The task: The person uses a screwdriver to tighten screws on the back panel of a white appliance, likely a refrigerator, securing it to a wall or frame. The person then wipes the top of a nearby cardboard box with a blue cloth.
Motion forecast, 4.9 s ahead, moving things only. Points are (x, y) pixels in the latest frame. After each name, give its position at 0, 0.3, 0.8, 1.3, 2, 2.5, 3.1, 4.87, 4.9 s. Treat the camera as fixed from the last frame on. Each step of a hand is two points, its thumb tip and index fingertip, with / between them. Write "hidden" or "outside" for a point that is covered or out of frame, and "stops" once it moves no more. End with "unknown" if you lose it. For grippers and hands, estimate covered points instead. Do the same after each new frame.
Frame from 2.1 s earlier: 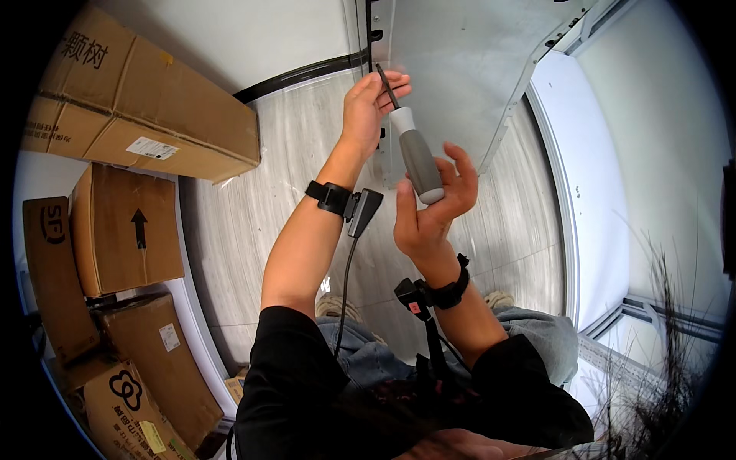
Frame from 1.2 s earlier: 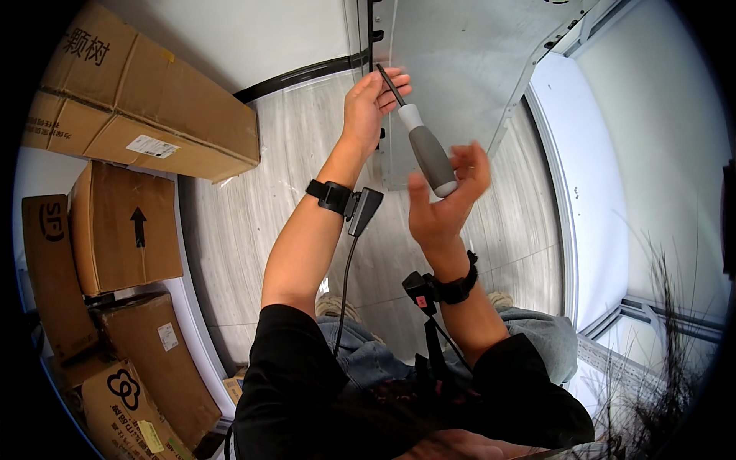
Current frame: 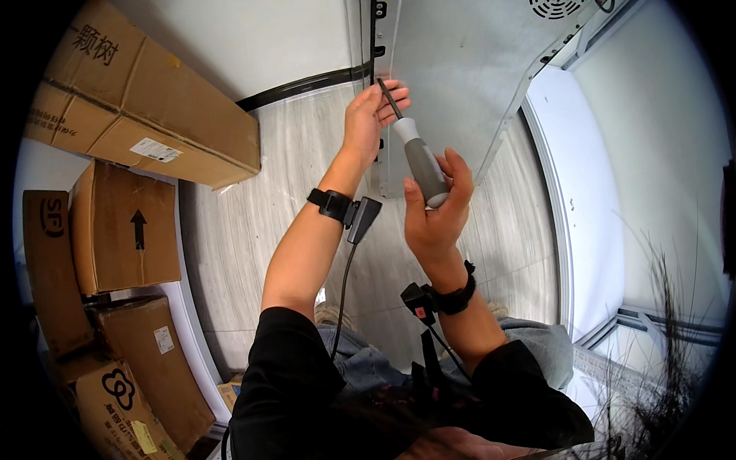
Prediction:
gray and white screwdriver: (416, 153) (420, 147) (422, 147) (449, 143) (461, 152) (567, 197) (588, 236) (525, 184) (526, 184)
left hand: (374, 86)/(396, 84) (374, 86)/(395, 82) (375, 86)/(395, 82) (376, 88)/(395, 82) (398, 101)/(406, 97) (516, 166)/(518, 167) (563, 208)/(560, 198) (465, 136)/(470, 137) (465, 136)/(471, 138)
right hand: (410, 179)/(446, 155) (419, 170)/(437, 156) (426, 169)/(437, 158) (465, 171)/(469, 163) (493, 174)/(486, 164) (578, 221)/(571, 213) (590, 248)/(589, 243) (543, 198)/(539, 188) (543, 198)/(539, 188)

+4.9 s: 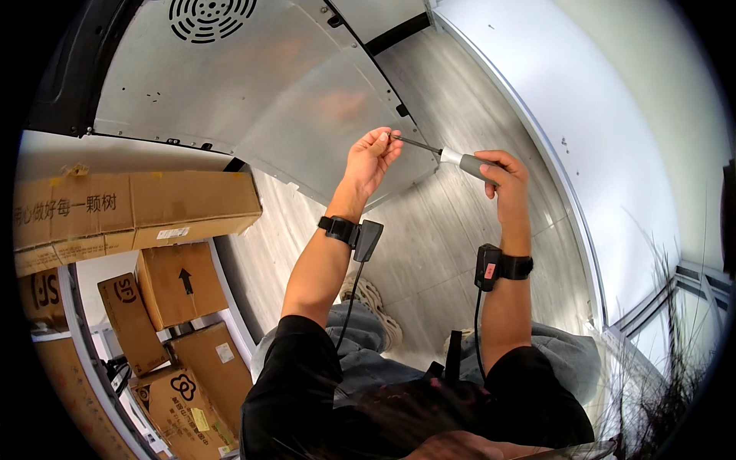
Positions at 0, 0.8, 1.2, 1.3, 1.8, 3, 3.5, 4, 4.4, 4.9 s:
gray and white screwdriver: (457, 159) (453, 159) (453, 158) (450, 159) (448, 161) (426, 134) (422, 133) (425, 133) (426, 135) (433, 131)
small metal screw: (391, 133) (391, 131) (391, 132) (392, 134) (392, 123) (389, 84) (390, 82) (393, 83) stops
left hand: (383, 133)/(390, 131) (385, 129)/(391, 125) (386, 130)/(391, 129) (386, 133)/(391, 131) (387, 120)/(393, 114) (388, 85)/(396, 87) (389, 84)/(397, 87) (391, 84)/(397, 85) (393, 84)/(399, 85) (397, 86)/(403, 87)
right hand: (485, 166)/(478, 156) (484, 168)/(477, 158) (483, 166)/(477, 158) (480, 168)/(475, 158) (469, 179)/(474, 164) (431, 159)/(443, 147) (427, 160)/(439, 146) (430, 157)/(441, 146) (430, 163)/(449, 148) (444, 152)/(463, 143)

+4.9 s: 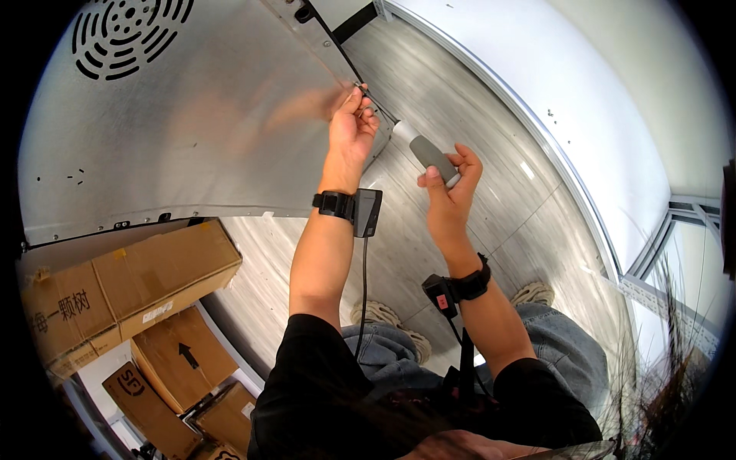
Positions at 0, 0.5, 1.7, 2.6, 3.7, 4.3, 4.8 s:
gray and white screwdriver: (414, 139) (414, 141) (425, 136) (429, 133) (435, 132) (436, 131) (430, 133)
small metal screw: (357, 85) (359, 85) (371, 80) (375, 79) stops
left hand: (355, 89)/(363, 88) (358, 89)/(365, 88) (368, 85)/(376, 85) (372, 83)/(380, 84) stops
right hand: (434, 164)/(452, 146) (431, 164)/(449, 149) (450, 158)/(467, 142) (445, 163)/(471, 145) (450, 157)/(468, 144) (454, 157)/(472, 142) (447, 158)/(462, 143)

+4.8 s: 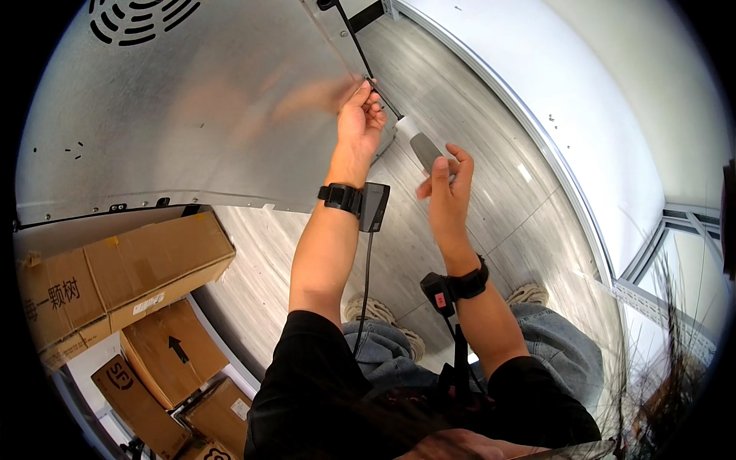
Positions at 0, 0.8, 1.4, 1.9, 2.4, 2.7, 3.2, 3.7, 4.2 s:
gray and white screwdriver: (414, 136) (419, 134) (418, 133) (418, 134) (413, 133) (425, 131) (470, 136) (565, 201) (578, 230)
left hand: (365, 84)/(372, 83) (367, 83)/(375, 84) (368, 84)/(376, 84) (369, 84)/(376, 84) (365, 85)/(373, 84) (363, 85)/(370, 85) (377, 92)/(384, 92) (542, 136)/(539, 131) (560, 145)/(558, 141)
right hand: (430, 163)/(449, 147) (436, 159)/(450, 148) (435, 160)/(451, 148) (443, 157)/(446, 154) (441, 155)/(432, 168) (458, 157)/(433, 174) (485, 168)/(466, 163) (567, 229)/(569, 212) (578, 249)/(579, 240)

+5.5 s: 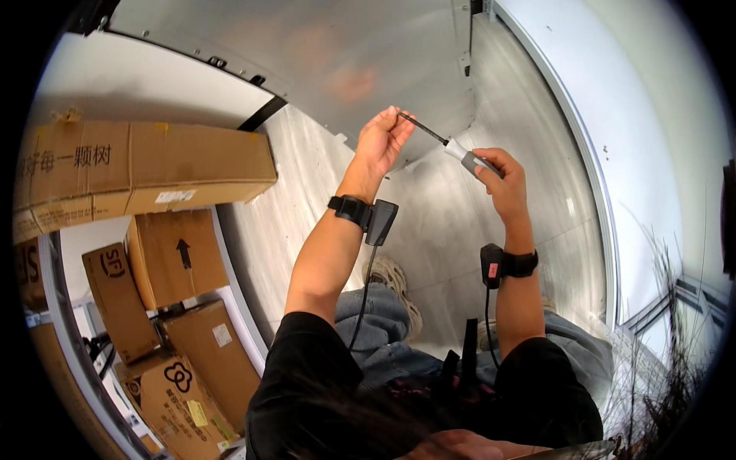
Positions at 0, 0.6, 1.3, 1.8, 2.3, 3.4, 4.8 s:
gray and white screwdriver: (460, 153) (410, 156) (378, 171) (366, 168) (361, 168) stops
small metal screw: (399, 113) (364, 125) (350, 119) (339, 111) stops
left hand: (391, 107)/(399, 111) (357, 118)/(366, 122) (345, 118)/(354, 116) (336, 114)/(349, 114) stops
right hand: (480, 168)/(476, 156) (432, 172)/(429, 158) (385, 197)/(392, 178) (372, 197)/(380, 177) (364, 197)/(374, 178) (364, 192)/(370, 182) (354, 206)/(376, 188)

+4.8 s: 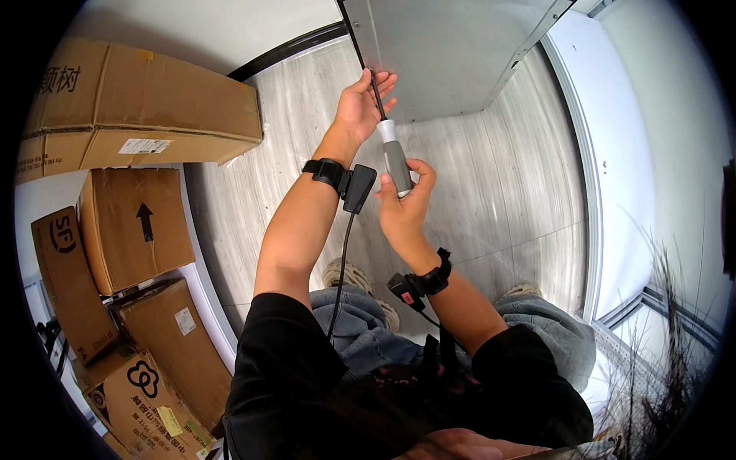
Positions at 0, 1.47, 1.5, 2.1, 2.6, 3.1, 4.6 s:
gray and white screwdriver: (390, 139) (388, 138) (388, 138) (389, 137) (393, 136) (392, 138) (526, 99)
left hand: (365, 68)/(385, 76) (364, 70)/(388, 77) (364, 71)/(388, 77) (365, 70)/(390, 77) (366, 68)/(390, 76) (367, 69)/(391, 76) (445, 88)/(448, 87)
right hand: (380, 178)/(405, 161) (400, 158)/(395, 166) (400, 159)/(394, 167) (403, 155)/(394, 164) (397, 157)/(401, 159) (392, 160)/(400, 160) (542, 115)/(542, 139)

